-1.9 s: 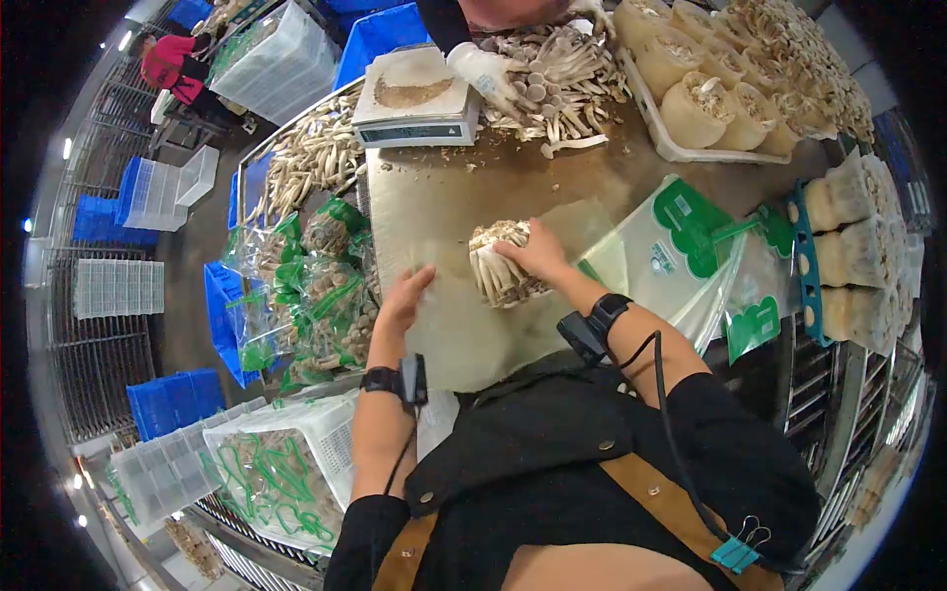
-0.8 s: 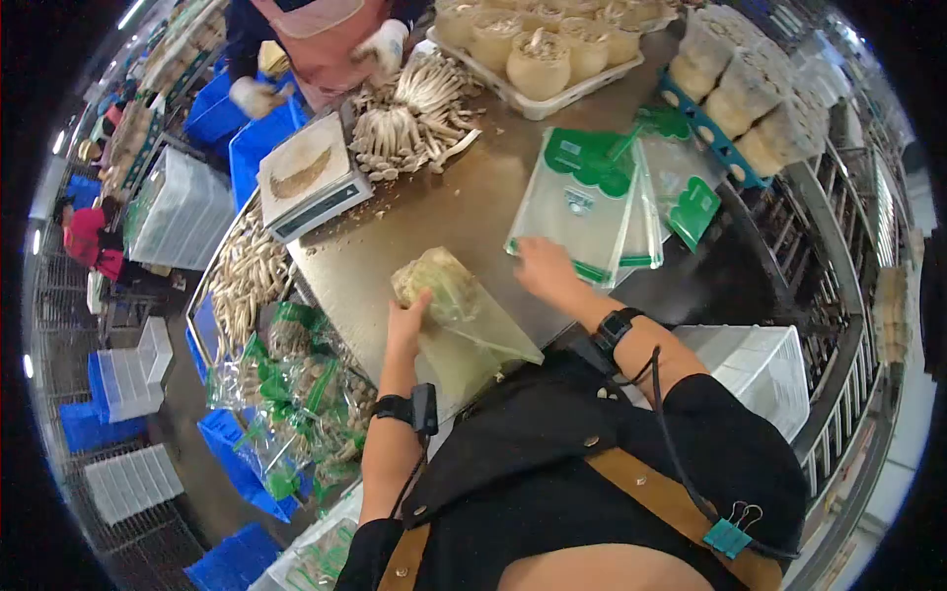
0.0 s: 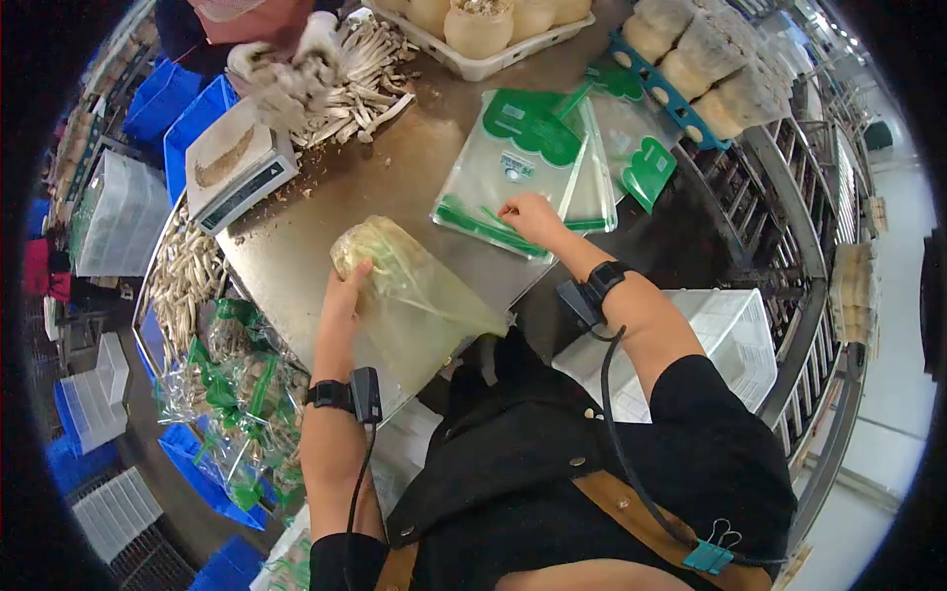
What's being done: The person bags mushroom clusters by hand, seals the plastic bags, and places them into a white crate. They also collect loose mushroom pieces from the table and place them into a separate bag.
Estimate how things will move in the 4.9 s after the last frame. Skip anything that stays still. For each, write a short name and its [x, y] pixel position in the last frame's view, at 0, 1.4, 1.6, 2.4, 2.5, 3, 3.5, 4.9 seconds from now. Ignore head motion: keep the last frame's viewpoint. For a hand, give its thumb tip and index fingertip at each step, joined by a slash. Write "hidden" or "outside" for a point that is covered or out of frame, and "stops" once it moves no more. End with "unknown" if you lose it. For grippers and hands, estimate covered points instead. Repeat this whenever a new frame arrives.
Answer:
translucent yellowish plastic sheet: [411, 303] [458, 337] [446, 342] [421, 331] [420, 330] [296, 306] [329, 287] [332, 340]
mushroom cluster: [376, 260] [459, 266] [435, 273] [393, 289] [392, 287] [396, 309] [401, 340] outside
clear and green zip bag: [515, 167] [520, 151] [456, 157] [363, 232] [360, 231] [415, 209] [432, 349] outside
left hand: [371, 263]/[359, 259] [485, 289]/[416, 217] [435, 288]/[356, 232] [371, 300]/[388, 292] [371, 310]/[387, 302] [307, 318]/[318, 312] [293, 339]/[300, 341] outside
right hand: [504, 217]/[504, 216] [485, 265]/[472, 247] [475, 303]/[448, 289] [432, 279]/[429, 271] [435, 277]/[434, 275] [399, 240]/[405, 238] [415, 271]/[418, 267] [401, 334]/[363, 345]

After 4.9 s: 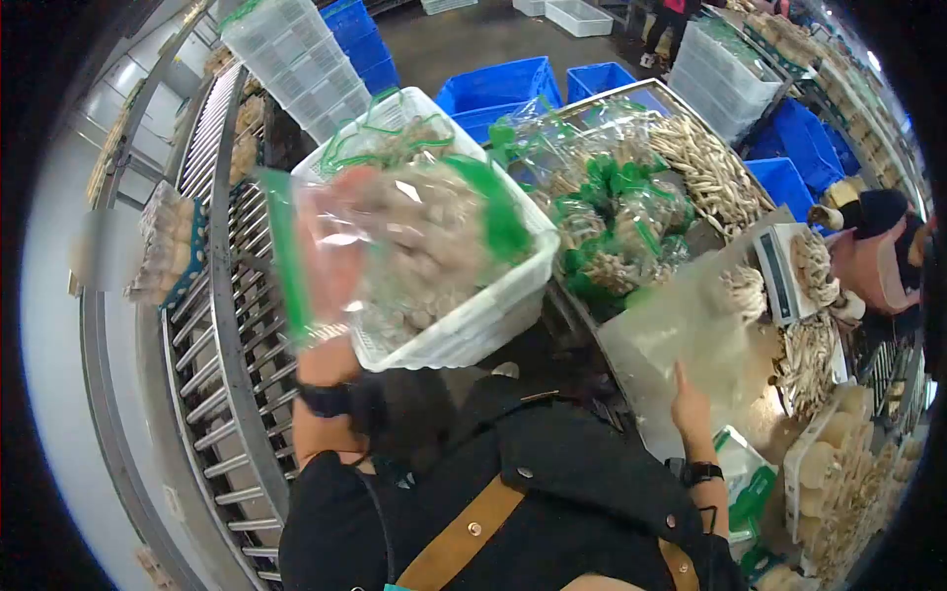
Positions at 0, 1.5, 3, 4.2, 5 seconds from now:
translucent yellowish plastic sheet: [692, 340] [699, 359] [670, 366] [677, 380] [705, 455]
mushroom cluster: [738, 293] [744, 289] [710, 345] [707, 370] [721, 458]
clear and green zip bag: [743, 480] [743, 480] [743, 480] [732, 484] [765, 489]
left hand: [306, 192]/[353, 177] [769, 269]/[756, 279] [722, 354]/[736, 312] [724, 358]/[723, 341] [729, 459]/[745, 459]
right hand: [682, 397]/[683, 364] [769, 300]/[763, 306] [695, 354]/[709, 349] [712, 464]/[709, 466] [749, 476]/[749, 474]

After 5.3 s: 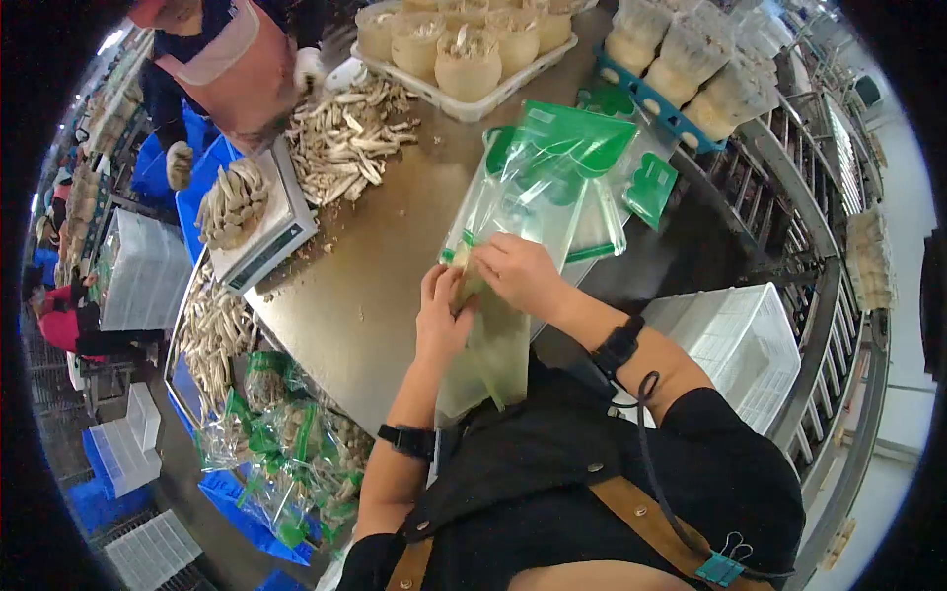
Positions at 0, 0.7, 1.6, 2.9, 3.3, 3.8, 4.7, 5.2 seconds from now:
translucent yellowish plastic sheet: [488, 343] [476, 376] [347, 370] [431, 380] [420, 335] [333, 318] [428, 345] [424, 346]
mushroom cluster: [476, 288] [448, 306] [375, 372] [417, 426] [420, 398] [428, 410] outside outside
clear and green zip bag: [540, 185] [456, 201] [378, 323] [427, 394] [422, 369] [441, 362] outside outside
left hand: [471, 297]/[460, 268] [432, 331]/[393, 289] [375, 389]/[355, 358] [473, 435]/[403, 407] [450, 394]/[384, 380] [415, 417]/[400, 393] outside outside
right hand: [486, 262]/[483, 257] [471, 353]/[454, 340] [434, 308]/[438, 304] [434, 402]/[403, 391] [447, 411]/[448, 395] [315, 283]/[255, 241] [466, 390]/[427, 394] [427, 377]/[396, 357]

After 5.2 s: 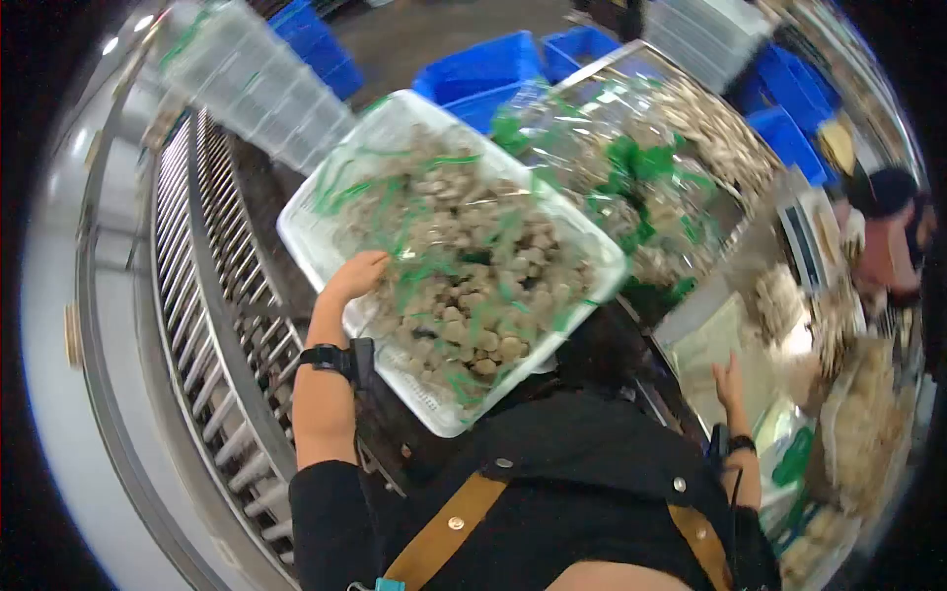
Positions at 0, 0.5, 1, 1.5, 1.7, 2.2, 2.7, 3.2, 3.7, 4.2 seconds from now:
translucent yellowish plastic sheet: [721, 362] [724, 370] [720, 373] [720, 373] [720, 373] [727, 376] [736, 390] [729, 378] [734, 385] [737, 400]
mushroom cluster: [778, 303] [778, 303] [779, 307] [768, 351] [761, 356] [757, 349] [770, 349] [772, 353] [776, 359] [780, 407]
left hand: [388, 263]/[386, 262] [727, 243]/[723, 233] [784, 280]/[776, 289] [784, 352]/[781, 310] [767, 359]/[769, 311] [764, 344]/[761, 329] [770, 374]/[781, 354] [773, 345]/[768, 318] [780, 363]/[770, 346] [784, 404]/[790, 379]
right hand: [714, 367]/[735, 345] [719, 364]/[738, 347] [799, 311]/[790, 311] [787, 348]/[782, 344] [784, 350]/[769, 349] [773, 340]/[768, 347] [790, 392]/[799, 396] [760, 370]/[765, 355] [755, 431]/[755, 433] [769, 436]/[764, 437]

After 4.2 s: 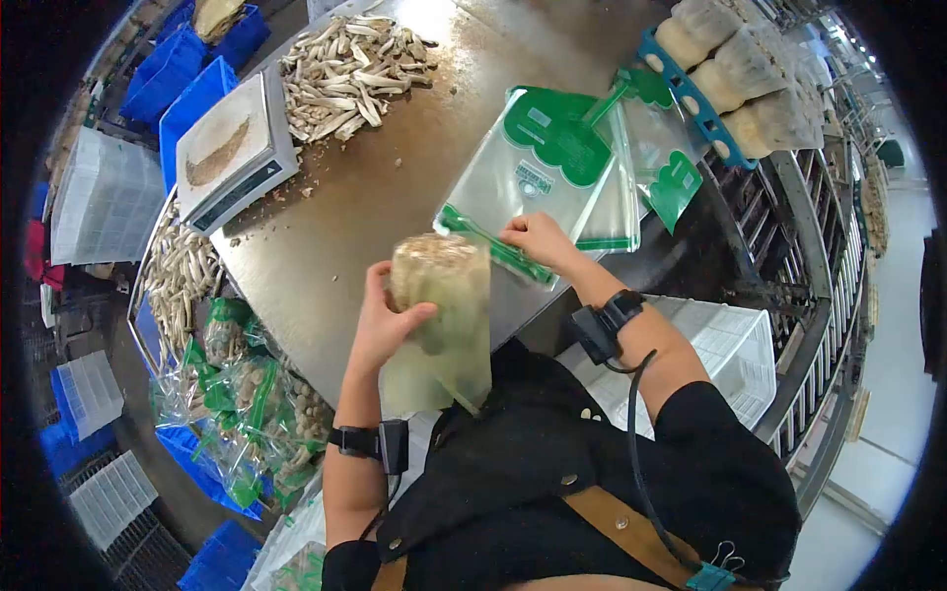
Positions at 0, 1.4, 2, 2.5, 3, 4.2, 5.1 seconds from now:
translucent yellowish plastic sheet: [440, 325] [460, 371] [439, 381] [452, 364] [427, 350] [269, 294] [353, 271]
mushroom cluster: [440, 281] [436, 350] [413, 365] [407, 323] [383, 312] [366, 347] outside
clear and green zip bag: [530, 177] [512, 158] [379, 193] [345, 222] [358, 249] [371, 356] outside
left hand: [425, 301]/[392, 267] [449, 370]/[348, 318] [394, 393]/[307, 335] [383, 370]/[321, 323] [338, 342]/[340, 330] [342, 353]/[327, 326] outside
right hand: [504, 238]/[507, 239] [467, 344]/[468, 332] [443, 351]/[424, 346] [431, 396]/[405, 396] [432, 317]/[430, 309] [230, 577]/[186, 564] [388, 358]/[344, 351]

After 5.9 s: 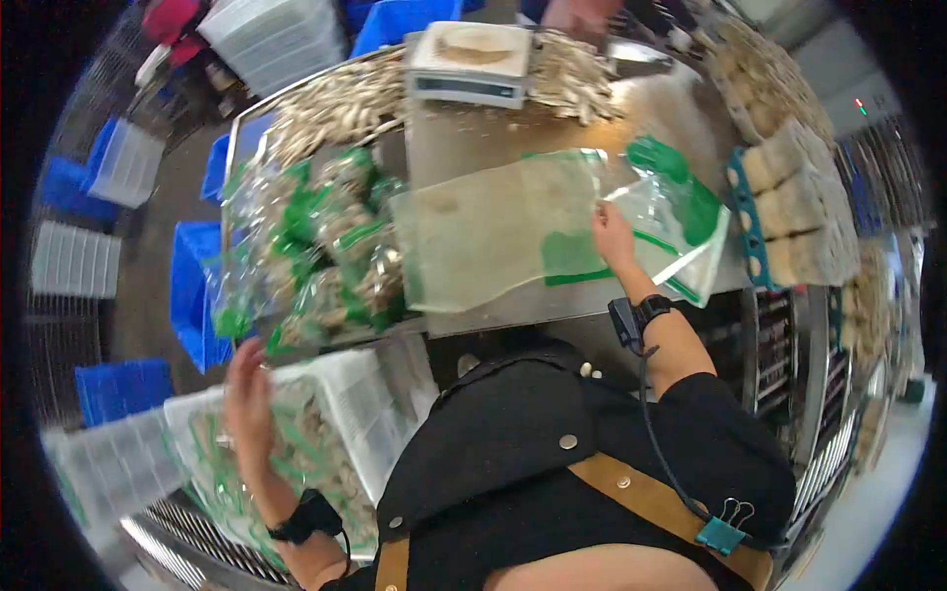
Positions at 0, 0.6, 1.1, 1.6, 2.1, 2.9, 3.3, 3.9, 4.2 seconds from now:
stack of clear and green bags: [673, 222] [673, 222] [673, 222] [673, 222] [673, 222] [711, 214] [699, 220] stops
left hand: [266, 377]/[253, 351] [500, 286]/[477, 250] [332, 528]/[303, 533] [262, 529]/[236, 535] [232, 448]/[210, 416] [681, 210]/[668, 197] [663, 195]/[639, 183] [673, 203]/[662, 205] [641, 200]/[627, 176]
right hand: [590, 224]/[594, 208] [627, 220]/[629, 195] [518, 205]/[512, 173] [503, 267]/[497, 239] [615, 307]/[627, 288] [671, 273]/[673, 253] [667, 268]/[671, 240] [706, 250]/[713, 250] [691, 250]/[705, 228]

